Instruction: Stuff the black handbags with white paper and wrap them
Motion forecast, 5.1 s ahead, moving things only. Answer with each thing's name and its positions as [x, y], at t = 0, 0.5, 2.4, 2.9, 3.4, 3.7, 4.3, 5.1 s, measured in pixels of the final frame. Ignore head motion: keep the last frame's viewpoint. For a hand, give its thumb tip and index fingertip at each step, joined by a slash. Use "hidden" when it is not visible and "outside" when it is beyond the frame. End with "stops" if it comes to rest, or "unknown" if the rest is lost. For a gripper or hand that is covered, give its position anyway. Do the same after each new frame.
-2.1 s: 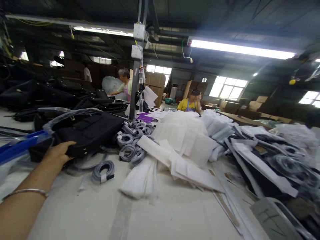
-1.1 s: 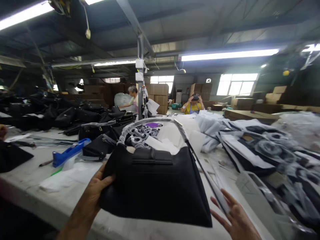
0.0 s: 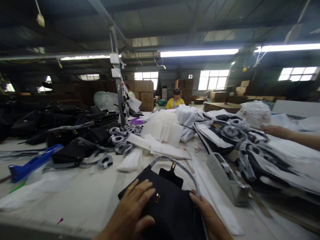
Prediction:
black handbag with gold clasp: [164, 203] [155, 203] [154, 192] [148, 194] [146, 196] [142, 199] [146, 195] [148, 184]
left hand: [152, 214]/[154, 188] [124, 182]/[134, 181] [144, 211]/[158, 202] unknown

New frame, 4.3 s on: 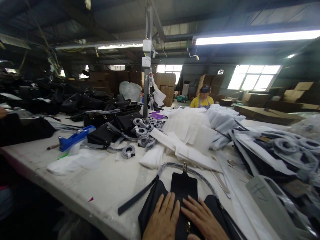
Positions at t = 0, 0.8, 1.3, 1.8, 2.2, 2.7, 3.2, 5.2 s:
black handbag with gold clasp: [181, 213] [183, 199] [183, 189] [183, 189] [183, 189] [189, 212] [189, 220] [184, 203]
left hand: [178, 225]/[180, 203] [173, 221]/[178, 214] [133, 154]/[134, 150] [128, 158]/[128, 155] [148, 165]/[147, 156] [171, 232]/[174, 199] [169, 235]/[172, 205] unknown
right hand: [190, 239]/[180, 207] [186, 224]/[179, 210] unknown

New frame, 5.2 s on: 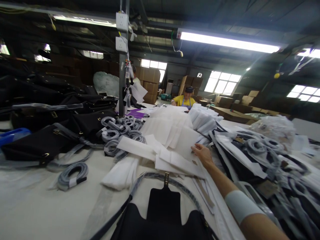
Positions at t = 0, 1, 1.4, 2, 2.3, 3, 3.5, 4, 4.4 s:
black handbag with gold clasp: [162, 222] [162, 222] [164, 239] outside outside outside stops
white wrapping sheet: [189, 143] [193, 144] [219, 150] [133, 204] [131, 211] outside outside outside outside
right hand: [190, 147]/[191, 147] [197, 143]/[202, 147] [227, 137]/[225, 132] outside/[164, 239] [178, 222]/[160, 202] outside outside outside outside

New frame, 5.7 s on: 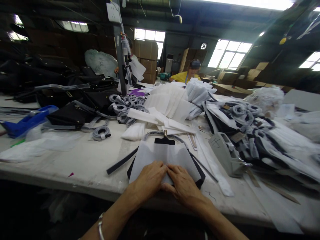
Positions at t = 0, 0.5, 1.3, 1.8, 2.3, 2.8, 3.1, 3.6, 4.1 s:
white wrapping sheet: [164, 162] [164, 162] [162, 167] [165, 166] stops
left hand: [164, 177]/[168, 173] [164, 172]/[163, 176] [161, 168]/[165, 165] [160, 157]/[161, 157] [160, 155]/[159, 155] [160, 151]/[156, 153] stops
right hand: [162, 185]/[163, 169] [163, 190]/[163, 169] [166, 160]/[163, 159] [162, 160]/[163, 151] [167, 156]/[165, 156] [166, 152]/[170, 155] [169, 149]/[174, 154] [170, 148]/[175, 141] [171, 150]/[172, 136]

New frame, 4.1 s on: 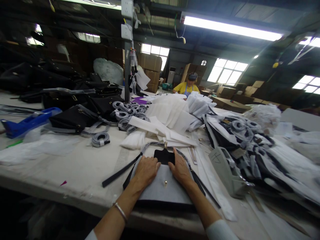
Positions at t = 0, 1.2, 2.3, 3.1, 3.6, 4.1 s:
black handbag with gold clasp: [165, 183] [163, 185] [164, 186] [163, 192] [163, 189] [165, 185]
white wrapping sheet: [164, 183] [161, 189] [159, 184] [159, 185] [158, 185] [160, 181]
left hand: [159, 163]/[156, 165] [147, 161]/[153, 160] [161, 194]/[165, 194] [166, 206]/[168, 201] [166, 208]/[169, 196] [163, 200]/[169, 183]
right hand: [171, 163]/[172, 148] [171, 186]/[163, 179] [167, 192]/[163, 179] [163, 189]/[160, 192] [164, 183]/[165, 188] [178, 195]/[167, 181]

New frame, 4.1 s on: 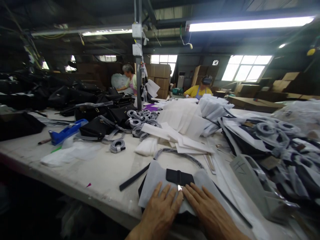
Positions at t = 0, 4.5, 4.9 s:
black handbag with gold clasp: [179, 193] [178, 186] [180, 188]
white wrapping sheet: [174, 189] [173, 181] [177, 183]
long white paper strip: hidden [247, 172] [207, 221]
left hand: [178, 210]/[183, 192] [169, 200]/[184, 190] [174, 195]/[192, 193]
right hand: [195, 207]/[181, 190] [260, 141]/[260, 143] [221, 225]/[225, 227]

